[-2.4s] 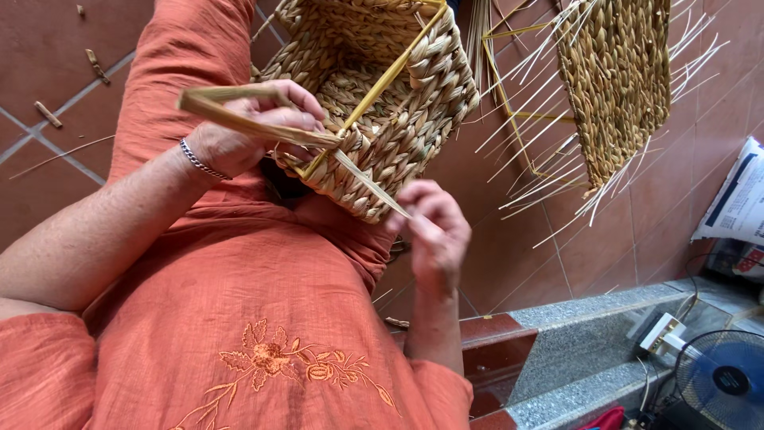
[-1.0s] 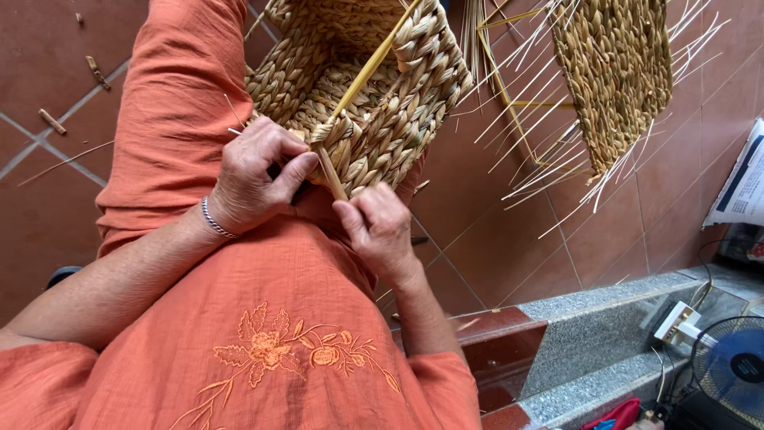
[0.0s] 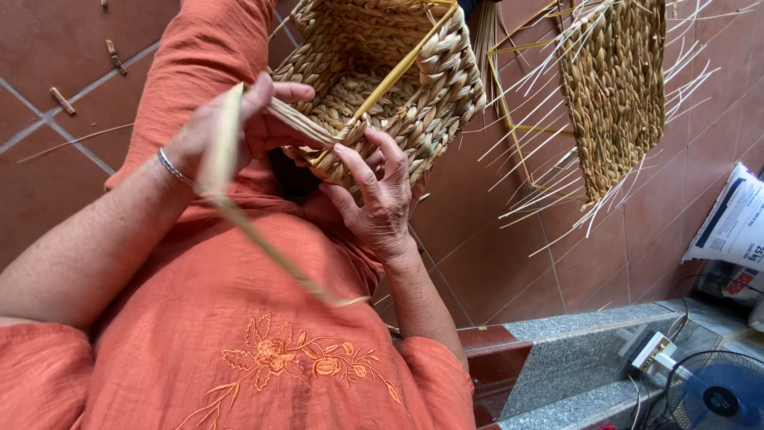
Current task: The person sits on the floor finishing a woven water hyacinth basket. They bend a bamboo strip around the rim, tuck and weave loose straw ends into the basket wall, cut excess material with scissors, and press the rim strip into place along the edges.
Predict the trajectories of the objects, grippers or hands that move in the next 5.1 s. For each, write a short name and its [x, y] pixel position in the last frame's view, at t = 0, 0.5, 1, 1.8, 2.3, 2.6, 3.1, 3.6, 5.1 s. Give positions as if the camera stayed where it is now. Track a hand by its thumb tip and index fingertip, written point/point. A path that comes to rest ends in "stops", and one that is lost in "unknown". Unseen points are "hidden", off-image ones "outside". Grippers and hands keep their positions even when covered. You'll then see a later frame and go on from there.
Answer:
woven water hyacinth basket: [382, 81] [275, 15] outside hidden hidden hidden hidden hidden hidden
long water hyacinth straw strand: [224, 143] outside outside hidden hidden hidden hidden hidden hidden
right hand: [325, 185]/[341, 146] [231, 134]/[228, 98] outside unknown

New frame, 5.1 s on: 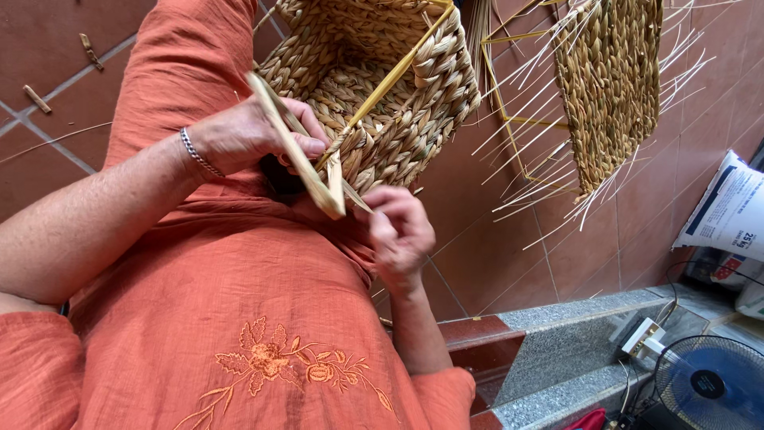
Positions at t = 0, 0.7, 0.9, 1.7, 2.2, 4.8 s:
woven water hyacinth basket: [370, 84] [379, 103] [392, 111] [368, 98] [376, 102] outside
long water hyacinth straw strand: [296, 153] [380, 233] [387, 215] [333, 231] [303, 249] hidden
left hand: [320, 148]/[324, 149] [326, 174]/[326, 162] [335, 172]/[334, 162] [322, 184]/[310, 157] [298, 157]/[301, 136] unknown
right hand: [381, 214]/[381, 215] [438, 288]/[443, 292] [419, 231]/[421, 216] [325, 254]/[346, 268] [328, 205]/[371, 163] [372, 107]/[400, 75]

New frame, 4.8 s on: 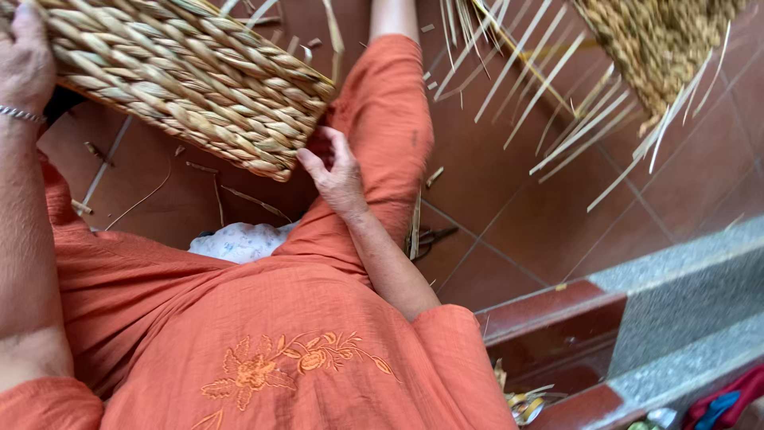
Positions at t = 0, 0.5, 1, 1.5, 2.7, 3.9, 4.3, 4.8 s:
woven water hyacinth basket: [179, 74] [223, 57] [321, 19] hidden hidden hidden hidden hidden
dark metal scissors: [427, 238] [427, 238] [444, 240] [455, 239] [405, 66] [392, 70] [385, 65] [437, 41]

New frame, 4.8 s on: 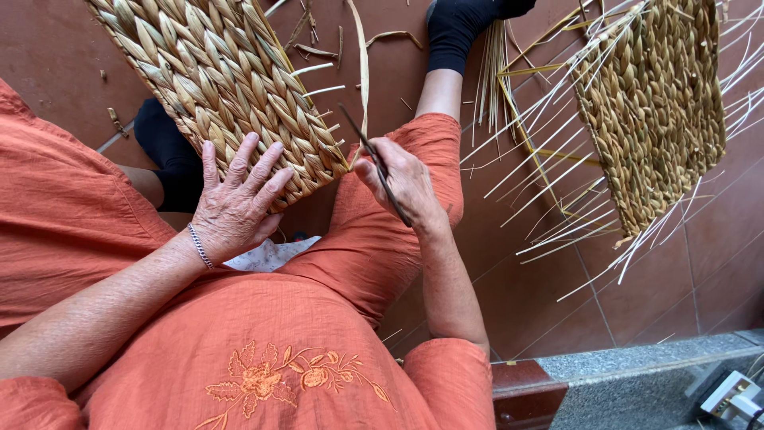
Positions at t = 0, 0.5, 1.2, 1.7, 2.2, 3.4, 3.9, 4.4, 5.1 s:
woven water hyacinth basket: [221, 86] [239, 89] [245, 85] [254, 91] [251, 85] [247, 50] [236, 39] [235, 38] [236, 20]
dark metal scissors: [375, 161] [364, 134] [373, 123] [366, 111] [363, 111] [347, 46] [341, 27] [342, 20] outside
left hand: [276, 215]/[289, 169] [290, 209]/[300, 167] [297, 211]/[307, 168] [302, 208]/[313, 166] [302, 209]/[312, 165] [249, 118]/[176, 43] [244, 113]/[170, 37] [245, 113]/[170, 33] [249, 107]/[168, 19]
right hand: [359, 164]/[369, 148] [344, 134]/[357, 129] [366, 126]/[359, 129] [354, 106]/[367, 119] [356, 105]/[358, 116] [337, 37]/[349, 62] [327, 18]/[332, 37] [330, 12]/[339, 34] outside/[338, 13]

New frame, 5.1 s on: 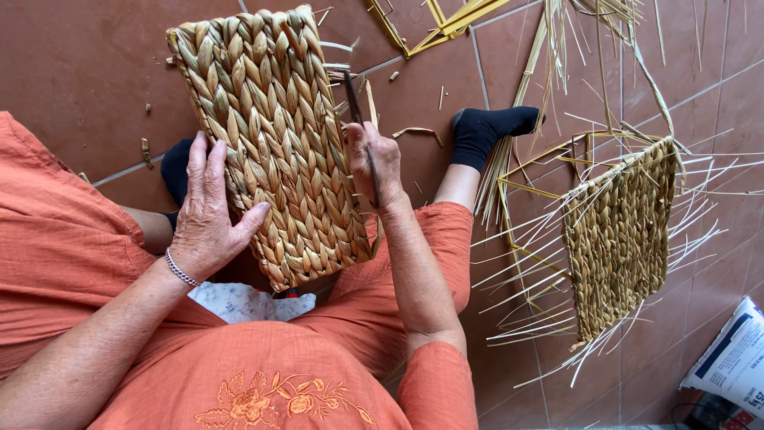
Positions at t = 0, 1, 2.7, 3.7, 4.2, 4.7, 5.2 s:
woven water hyacinth basket: [272, 143] [270, 134] [275, 137] hidden hidden [277, 202] [302, 216]
dark metal scissors: [359, 125] [360, 94] [340, 81] [445, 193] [383, 281] [395, 279] [406, 309]
left hand: [264, 208]/[216, 141] [262, 199]/[210, 125] outside/[297, 2] unknown
right hand: [346, 126]/[354, 136] [361, 99]/[350, 111] [326, 106]/[346, 44] [438, 194]/[430, 182] [385, 270]/[377, 267] [418, 269]/[395, 260] [415, 334]/[393, 283]

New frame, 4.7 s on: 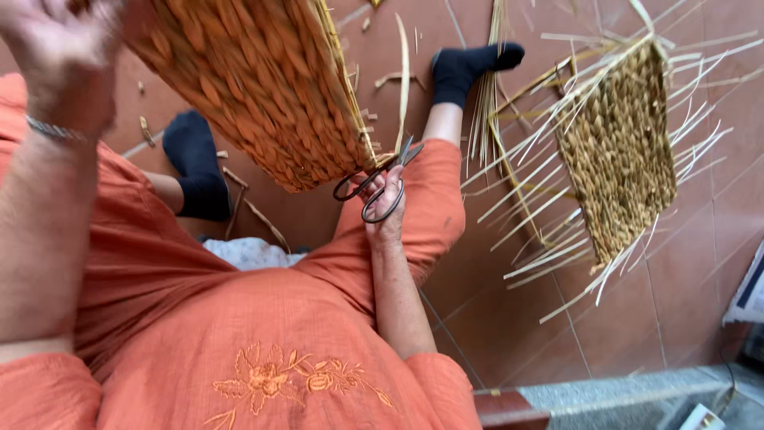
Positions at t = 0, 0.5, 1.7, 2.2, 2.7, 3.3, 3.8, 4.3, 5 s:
woven water hyacinth basket: [257, 84] [278, 84] [274, 82] [279, 86] [295, 101] [295, 101] [295, 101] [295, 101] [295, 77]
dark metal scissors: [384, 177] [394, 185] [390, 160] [403, 162] [428, 203] [377, 232] [369, 221] [394, 229] [383, 222]
left hand: [147, 19]/outside [276, 162]/[244, 123] [277, 163]/[247, 124] [278, 165]/[247, 126] [305, 193]/[299, 175] [337, 230]/[348, 245] [337, 214]/[343, 228] [360, 212]/[369, 231] [362, 152]/[376, 138]
right hand: [403, 161]/[382, 160] [402, 197]/[380, 171] [382, 162]/[373, 151] [398, 183]/[389, 152] [451, 224]/[409, 178] [364, 267]/[363, 236] [401, 235]/[382, 258] [409, 242]/[381, 211] [395, 224]/[378, 203]

